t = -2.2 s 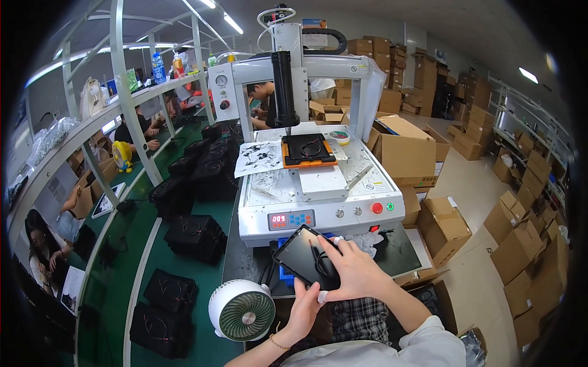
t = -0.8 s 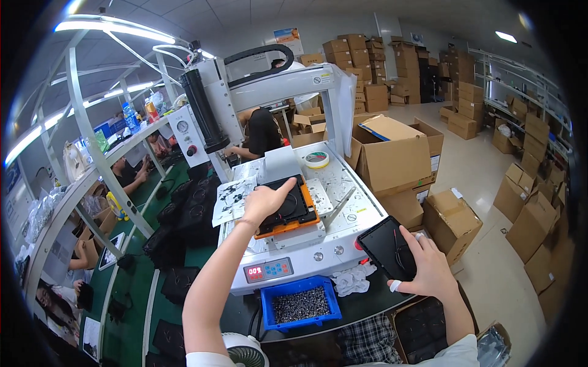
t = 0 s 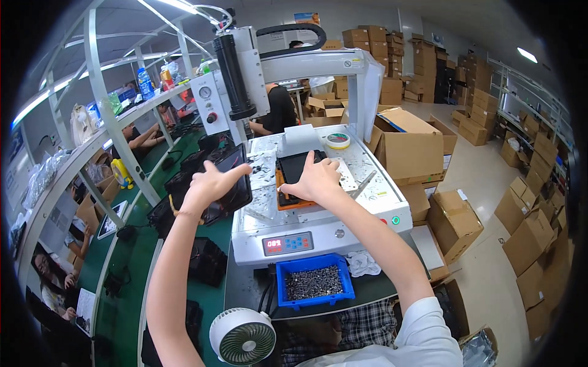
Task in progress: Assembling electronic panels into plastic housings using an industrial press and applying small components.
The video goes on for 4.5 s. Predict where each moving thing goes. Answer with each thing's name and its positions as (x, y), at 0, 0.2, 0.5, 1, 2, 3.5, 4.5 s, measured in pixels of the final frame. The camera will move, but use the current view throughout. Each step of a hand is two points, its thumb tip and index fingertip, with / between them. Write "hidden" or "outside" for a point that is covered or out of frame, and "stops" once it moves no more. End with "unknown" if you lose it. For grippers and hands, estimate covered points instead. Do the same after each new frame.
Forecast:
black panel housing with coiled cable: (300, 171) (300, 174) (298, 175) (287, 171) stops
black panel housing with coiled cable: (225, 183) (206, 202) (212, 212) (231, 226) (317, 302) (266, 295) (269, 306)
left hand: (250, 170)/(202, 168) (230, 193)/(183, 182) (236, 207)/(191, 190) (255, 223)/(212, 197) (325, 305)/(289, 261) (254, 312)/(276, 272) (256, 325)/(276, 277)
right hand: (284, 190)/(316, 153) (279, 188)/(313, 153) (280, 185)/(313, 153) (397, 220)/(397, 207) (358, 256)/(332, 258) (330, 351)/(318, 319) (316, 333)/(318, 334)

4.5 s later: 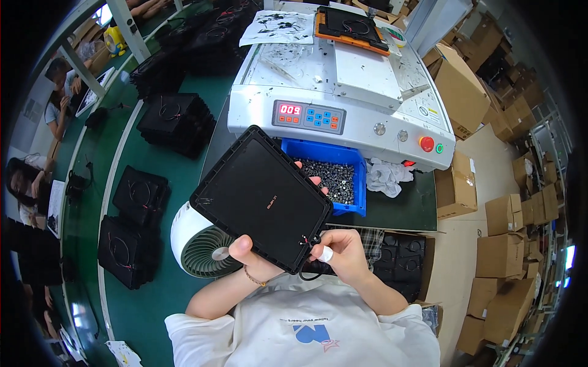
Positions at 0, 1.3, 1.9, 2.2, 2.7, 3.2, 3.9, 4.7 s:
black panel housing with coiled cable: (262, 199) (128, 287) (166, 364) stops
black panel housing with coiled cable: (172, 113) (172, 113) (172, 113) (172, 113) (170, 115) (137, 125) (256, 166) (280, 178)
left hand: (243, 235)/(284, 158) (106, 321)/(107, 274) outside (102, 297)/(105, 281) (167, 126)/(167, 138) (135, 142)/(139, 142) (261, 208)/(225, 158) (292, 219)/(260, 177)
right hand: (311, 250)/(312, 253) (373, 237)/(338, 217) (380, 204)/(361, 203) (345, 186)/(339, 180) (321, 195)/(314, 189) (320, 189)/(317, 183) (351, 222)/(356, 207) (331, 247)/(328, 234)

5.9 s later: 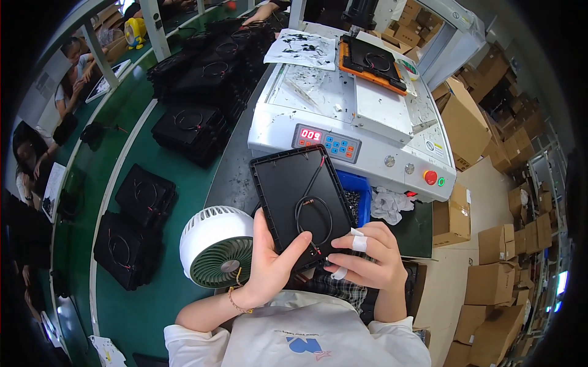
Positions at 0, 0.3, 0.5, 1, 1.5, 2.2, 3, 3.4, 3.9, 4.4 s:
black panel housing with coiled cable: (372, 61) (372, 61) (372, 61) (372, 61) (383, 80) (358, 38) (295, 58) (318, 80) (349, 127) (339, 142)
black panel housing with coiled cable: (302, 206) (303, 206) (295, 206) (436, 156) (481, 185) (458, 107) (389, 72) (421, 73) (421, 73) (384, 56)
left hand: (305, 232)/(285, 198) (306, 231)/(284, 198) (290, 226)/(284, 199) (329, 106)/(311, 87) (384, 74)/(347, 64) (378, 43)/(314, 22) (316, 70)/(254, 43) (330, 99)/(270, 55) (348, 152)/(298, 79) (337, 173)/(290, 94)
right hand: (331, 268)/(332, 255) (328, 264)/(351, 200) (308, 262)/(337, 173) (404, 207)/(441, 138) (446, 211)/(479, 172) (412, 117)/(452, 107) (370, 70)/(398, 66) (433, 179)/(445, 170) (433, 177)/(447, 168) (366, 70)/(377, 67)

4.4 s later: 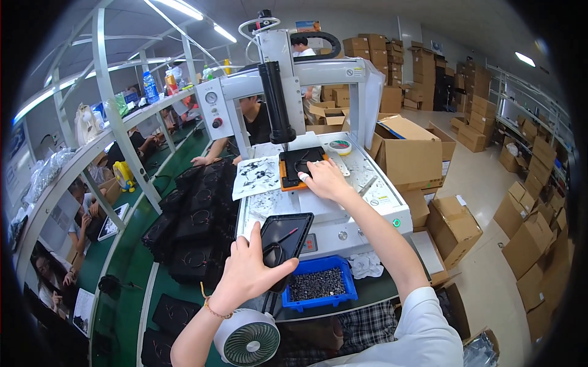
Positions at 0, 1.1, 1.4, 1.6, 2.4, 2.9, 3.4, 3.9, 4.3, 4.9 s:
black panel housing with coiled cable: (280, 248) (285, 254) (287, 254) (285, 253) (291, 251) (318, 277) (319, 325) (261, 307) (265, 307) (264, 311)
left hand: (295, 264)/(251, 225) (299, 270)/(258, 232) (301, 270)/(260, 234) (299, 269)/(259, 234) (304, 272)/(261, 230) (318, 292)/(282, 248) (283, 306)/(343, 304) (235, 315)/(278, 280) (254, 330)/(268, 277) (265, 338)/(273, 278)
right hand: (301, 175)/(311, 166) (301, 163)/(299, 160) (302, 164)/(296, 157) (300, 161)/(294, 155) (318, 155)/(316, 159) (358, 239)/(343, 245) (346, 294)/(335, 287) (367, 324)/(360, 319) (328, 333)/(322, 323) (319, 327)/(327, 329)

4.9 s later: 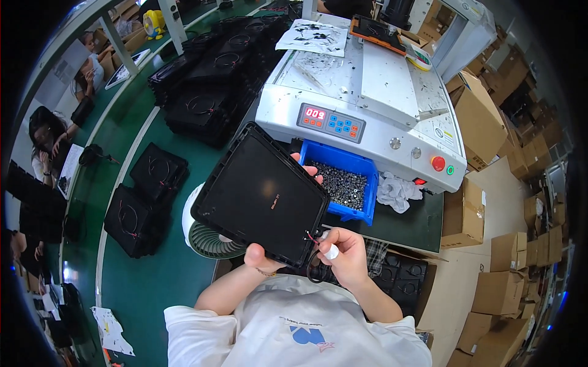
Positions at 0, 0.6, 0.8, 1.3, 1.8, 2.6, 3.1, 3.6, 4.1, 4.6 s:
black panel housing with coiled cable: (262, 196) (271, 198) (272, 198) (273, 199) (273, 200) (133, 298) outside outside outside hidden
black panel housing with coiled cable: (198, 106) (198, 106) (198, 106) (198, 106) (198, 106) (198, 106) (198, 106) (198, 106) (195, 109) (184, 123)
left hand: (250, 245)/(292, 155) (256, 239)/(302, 164) (251, 231)/(299, 163) (260, 227)/(299, 165) (254, 227)/(299, 166) (133, 311)/(137, 232) outside/(146, 361) (120, 249)/(132, 235) (185, 122)/(189, 137) (156, 156)/(163, 133)
right hand: (317, 244)/(324, 249) (317, 240)/(322, 247) (319, 240)/(313, 242) (320, 237)/(318, 248) (320, 240)/(316, 249) (277, 246)/(257, 231) (275, 252)/(269, 249) (314, 251)/(309, 249) (364, 237)/(361, 239) (344, 195)/(338, 185)

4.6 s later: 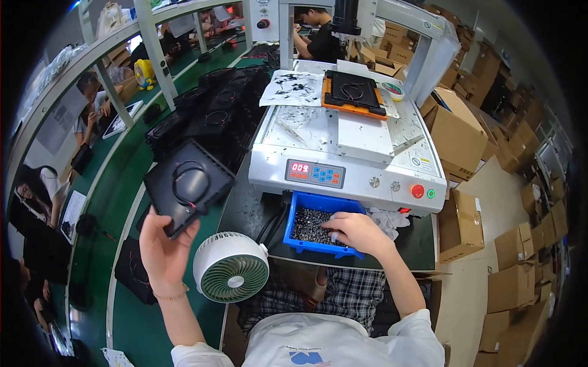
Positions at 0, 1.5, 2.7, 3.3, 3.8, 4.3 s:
black panel housing with coiled cable: (354, 92) (354, 92) (354, 92) (354, 92) (354, 92) (366, 101)
black panel housing with coiled cable: (188, 186) (291, 218) (291, 220) (300, 223) (398, 190) (435, 180)
left hand: (166, 214)/(170, 195) (295, 235)/(282, 210) (295, 234)/(282, 213) (306, 243)/(294, 218) (338, 120)/(332, 115) (380, 111)/(330, 81)
right hand: (335, 233)/(329, 225) (325, 268)/(320, 257) (322, 272)/(321, 262) (311, 276)/(328, 200) (399, 244)/(428, 169) (429, 217)/(457, 164)

